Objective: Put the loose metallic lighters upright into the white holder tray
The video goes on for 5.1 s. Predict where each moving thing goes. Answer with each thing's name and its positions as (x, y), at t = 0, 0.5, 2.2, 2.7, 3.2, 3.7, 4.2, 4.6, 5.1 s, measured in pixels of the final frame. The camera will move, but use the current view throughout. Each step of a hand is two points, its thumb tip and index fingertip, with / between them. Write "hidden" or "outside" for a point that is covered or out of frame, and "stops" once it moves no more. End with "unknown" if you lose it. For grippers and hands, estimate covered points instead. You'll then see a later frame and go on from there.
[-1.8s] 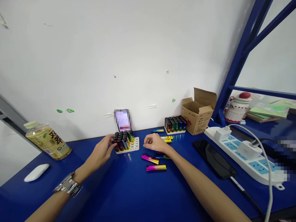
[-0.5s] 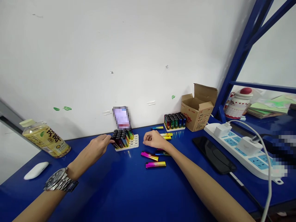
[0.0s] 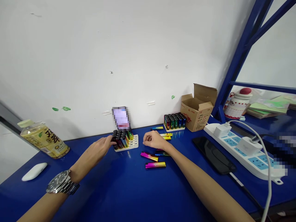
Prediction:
pink and gold lighter: (155, 165) (156, 165) hidden (139, 145) (135, 135) (129, 136) (130, 137) (130, 137) hidden
pink and gold lighter: (149, 156) (151, 157) (152, 133) (153, 132) (151, 133) stops
left hand: (110, 142)/(113, 141) (151, 170)/(147, 169) unknown
right hand: (144, 143)/(144, 144) (143, 155)/(147, 154) (150, 126)/(153, 136) (152, 126)/(153, 135) (149, 126)/(151, 137) (148, 126)/(151, 137) (147, 126)/(151, 138) (147, 126)/(150, 138) (149, 124)/(147, 141)

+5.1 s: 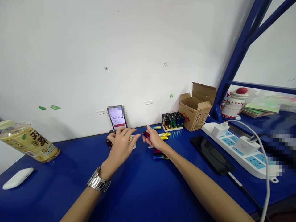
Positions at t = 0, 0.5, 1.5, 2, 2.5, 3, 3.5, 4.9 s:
pink and gold lighter: (147, 135) (134, 133) (127, 138) (126, 140) stops
blue and gold lighter: (160, 157) (160, 157) (160, 157) (162, 157) (146, 157) (142, 158) (137, 142) (130, 154)
dark gold metallic lighter: (159, 154) (159, 154) (159, 154) (159, 154) (159, 154) (153, 148) (146, 141) (149, 138)
left hand: (137, 134)/(136, 131) (131, 132)/(130, 129) (124, 135)/(124, 135) (159, 163)/(159, 160) (145, 156)/(145, 149) (142, 161)/(137, 161) (138, 144)/(135, 142) (132, 141)/(132, 154)
right hand: (147, 124)/(145, 142) (145, 125)/(139, 136) (143, 126)/(140, 140) (146, 124)/(142, 135) (146, 133)/(143, 135) (156, 151)/(154, 148) (145, 135)/(148, 135) (150, 131)/(151, 140)

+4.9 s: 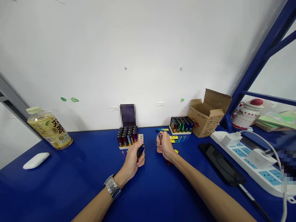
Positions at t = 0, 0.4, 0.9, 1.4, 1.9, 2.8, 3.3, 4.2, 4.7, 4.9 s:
blue and gold lighter: (141, 151) (143, 152) (140, 137) (136, 138) stops
dark gold metallic lighter: (160, 138) (158, 138) (157, 139) (156, 139) (152, 133) (140, 131) stops
magenta and gold lighter: (169, 162) (169, 162) (169, 162) (169, 162) (169, 162) (169, 162) (169, 162) (161, 151) (146, 145) (147, 148)
left hand: (143, 139)/(142, 152) (147, 141)/(141, 150) (143, 137)/(142, 134) (138, 138)/(138, 133) (135, 138)/(137, 133) (135, 138)/(137, 135) (133, 139)/(135, 134) (158, 150)/(156, 150) (153, 140)/(153, 143) (155, 142)/(154, 146)
right hand: (160, 132)/(160, 141) (157, 130)/(157, 143) (156, 130)/(156, 144) (155, 130)/(155, 145) (151, 129)/(149, 133) (137, 121)/(134, 117) (148, 120)/(146, 116) (159, 125)/(157, 131) (165, 123)/(164, 133) (164, 124)/(164, 133)

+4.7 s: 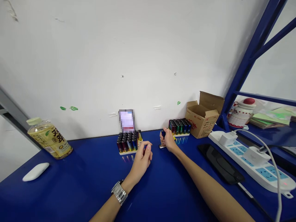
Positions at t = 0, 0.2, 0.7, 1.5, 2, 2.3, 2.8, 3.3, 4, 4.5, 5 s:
magenta and gold lighter: (145, 150) (147, 152) (149, 155) (148, 149) (142, 137) (140, 136) (139, 137) (139, 137) hidden hidden hidden
blue and gold lighter: (163, 133) (162, 133) (161, 134) (154, 141) (151, 135) (146, 133) (148, 131) (145, 136) (140, 139) stops
silver and gold lighter: (163, 147) (163, 147) (163, 147) (163, 147) (163, 147) (161, 150) (160, 154) (158, 157) (155, 154) (146, 148) (147, 152)
silver and gold lighter: (169, 140) (169, 140) (169, 140) (169, 140) (169, 140) (169, 140) (169, 140) (169, 140) (169, 140) (158, 140) (162, 138)
left hand: (152, 144)/(152, 147) (154, 146)/(153, 150) (155, 152)/(147, 149) (153, 151)/(145, 148) (159, 161)/(162, 157) (164, 166)/(166, 153) (157, 161)/(158, 162) (157, 161)/(155, 163) (155, 155)/(153, 157) (149, 148)/(149, 149) (152, 148)/(149, 159)
right hand: (163, 127)/(163, 137) (163, 127)/(163, 136) (161, 127)/(161, 138) (147, 147)/(150, 147) (144, 135)/(145, 133) (144, 136)/(144, 133) (143, 130)/(147, 136) (142, 136)/(145, 140) (141, 144)/(149, 143) (160, 143)/(158, 143) (161, 130)/(162, 141)

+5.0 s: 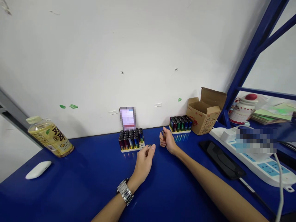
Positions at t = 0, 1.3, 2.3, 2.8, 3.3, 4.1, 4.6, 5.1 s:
white lighter holder tray: (132, 146) (132, 146) (132, 146) (132, 146) (132, 146) (133, 146) (153, 140) (158, 139)
silver and gold lighter: (149, 149) (150, 151) (146, 148) (145, 144) (146, 139) hidden hidden hidden
silver and gold lighter: (163, 134) (163, 136) (145, 139) (143, 139) (143, 139) hidden hidden hidden
left hand: (154, 144)/(151, 155) (155, 146)/(149, 157) (155, 149)/(156, 153) (146, 145)/(149, 146) (139, 143)/(139, 146) (115, 133)/(122, 129) (140, 127)/(148, 125) (151, 136)/(149, 136)
right hand: (163, 127)/(163, 138) (163, 127)/(159, 139) (145, 144)/(146, 146) (147, 143)/(149, 146) (150, 134)/(151, 137) (144, 135)/(148, 127) (164, 125)/(159, 123) (169, 125)/(162, 123)

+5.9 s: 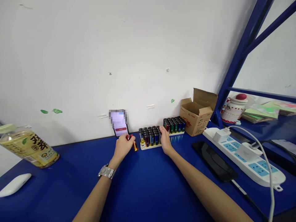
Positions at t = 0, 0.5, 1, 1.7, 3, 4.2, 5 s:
red and gold lighter: (129, 138) (128, 148) hidden hidden (130, 147) hidden hidden
blue and yellow lighter: (142, 136) (142, 136) (141, 134) (134, 133) (117, 149) (114, 145) (114, 145)
left hand: (134, 137)/(132, 142) (129, 140)/(127, 145) (144, 135)/(143, 128) (138, 135)/(137, 134) (127, 149)/(122, 143) (136, 142)/(134, 136) (145, 136)/(144, 136)

